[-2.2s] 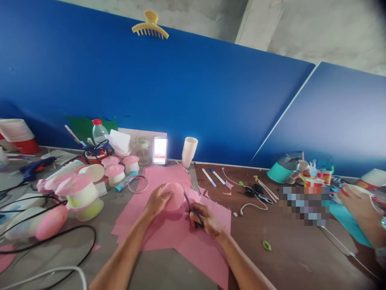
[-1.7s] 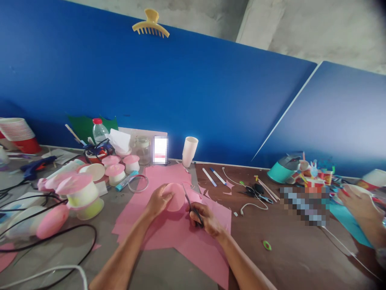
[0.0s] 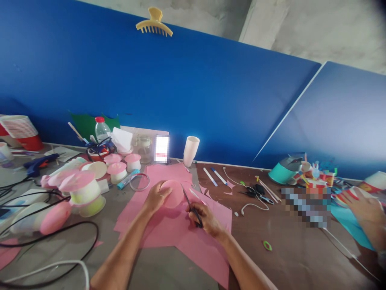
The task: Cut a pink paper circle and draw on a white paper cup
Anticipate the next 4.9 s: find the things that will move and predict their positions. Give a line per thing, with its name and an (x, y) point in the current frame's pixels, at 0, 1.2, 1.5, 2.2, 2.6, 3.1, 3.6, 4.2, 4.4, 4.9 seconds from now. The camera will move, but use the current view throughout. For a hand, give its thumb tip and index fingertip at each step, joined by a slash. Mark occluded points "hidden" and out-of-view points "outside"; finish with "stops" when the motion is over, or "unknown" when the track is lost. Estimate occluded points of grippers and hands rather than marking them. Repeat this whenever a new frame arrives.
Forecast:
black-handled scissors: (192, 208) (193, 208) (193, 209) (193, 209) (193, 209) (193, 209) (193, 209) (197, 205) stops
right hand: (186, 213)/(188, 214) (189, 213)/(188, 213) (188, 212)/(188, 213) (188, 213)/(188, 213) (187, 214)/(189, 214) (187, 213)/(189, 214) (187, 215)/(188, 214) (192, 205)/(191, 208) (195, 203)/(192, 205) (195, 203)/(190, 204)

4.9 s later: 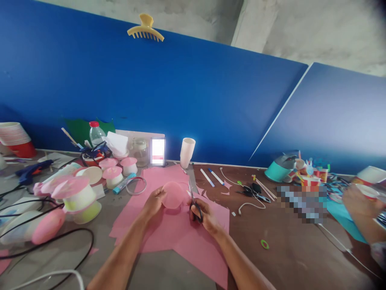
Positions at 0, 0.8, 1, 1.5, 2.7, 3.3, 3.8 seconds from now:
pink paper circle: (172, 195) (173, 192) (172, 191) (166, 187) (171, 190) (171, 191) (166, 191)
black-handled scissors: (195, 204) (189, 211) (188, 211) (192, 209) (192, 204) (190, 208) (191, 208)
left hand: (169, 188)/(175, 188) (169, 186)/(164, 188) (170, 187)/(164, 189) (160, 180)/(161, 178) (165, 185)/(164, 187) (167, 186)/(166, 182) (166, 194)/(164, 182)
right hand: (192, 205)/(187, 206) (190, 217)/(183, 218) (190, 217)/(183, 219) (189, 213)/(185, 212) (194, 211)/(191, 200) (191, 213)/(188, 209) (204, 191)/(200, 188)

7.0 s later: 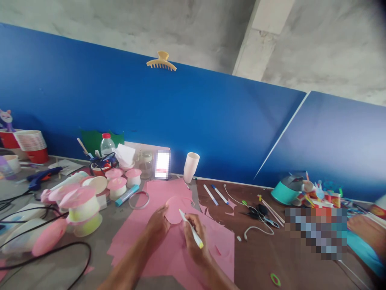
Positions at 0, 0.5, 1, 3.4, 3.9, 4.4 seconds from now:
white marker with yellow end: hidden (187, 225) (200, 212) (186, 224) (196, 220) hidden

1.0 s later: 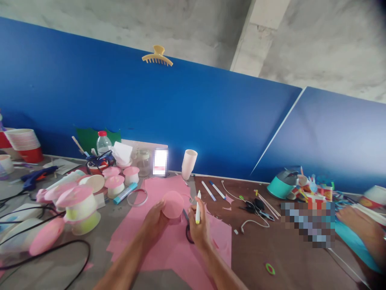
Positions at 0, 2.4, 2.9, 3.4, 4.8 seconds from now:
pink paper circle: (173, 205) (175, 202) (171, 200) (175, 204) (181, 210)
white marker with yellow end: (198, 208) (185, 220) (195, 215) hidden (197, 210)
left hand: (168, 197)/(172, 197) (172, 201)/(174, 205) (169, 198)/(172, 191) (170, 198)/(174, 193) (179, 203)/(183, 201)
right hand: (190, 209)/(193, 199) (181, 217)/(176, 211) (191, 214)/(186, 207) unknown

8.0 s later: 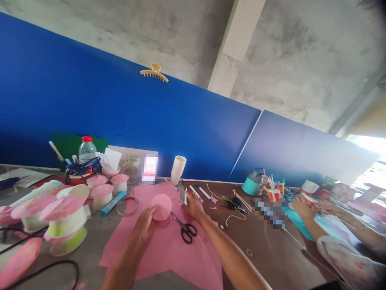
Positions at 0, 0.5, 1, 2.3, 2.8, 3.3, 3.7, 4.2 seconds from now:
left hand: (159, 204)/(158, 203) (157, 200)/(157, 198) (153, 203)/(154, 197) (149, 201)/(154, 195) (154, 201)/(156, 195) unknown
right hand: (184, 203)/(183, 193) (190, 236)/(185, 227) (189, 230)/(185, 222) (174, 245)/(172, 241) (172, 243)/(172, 239) stops

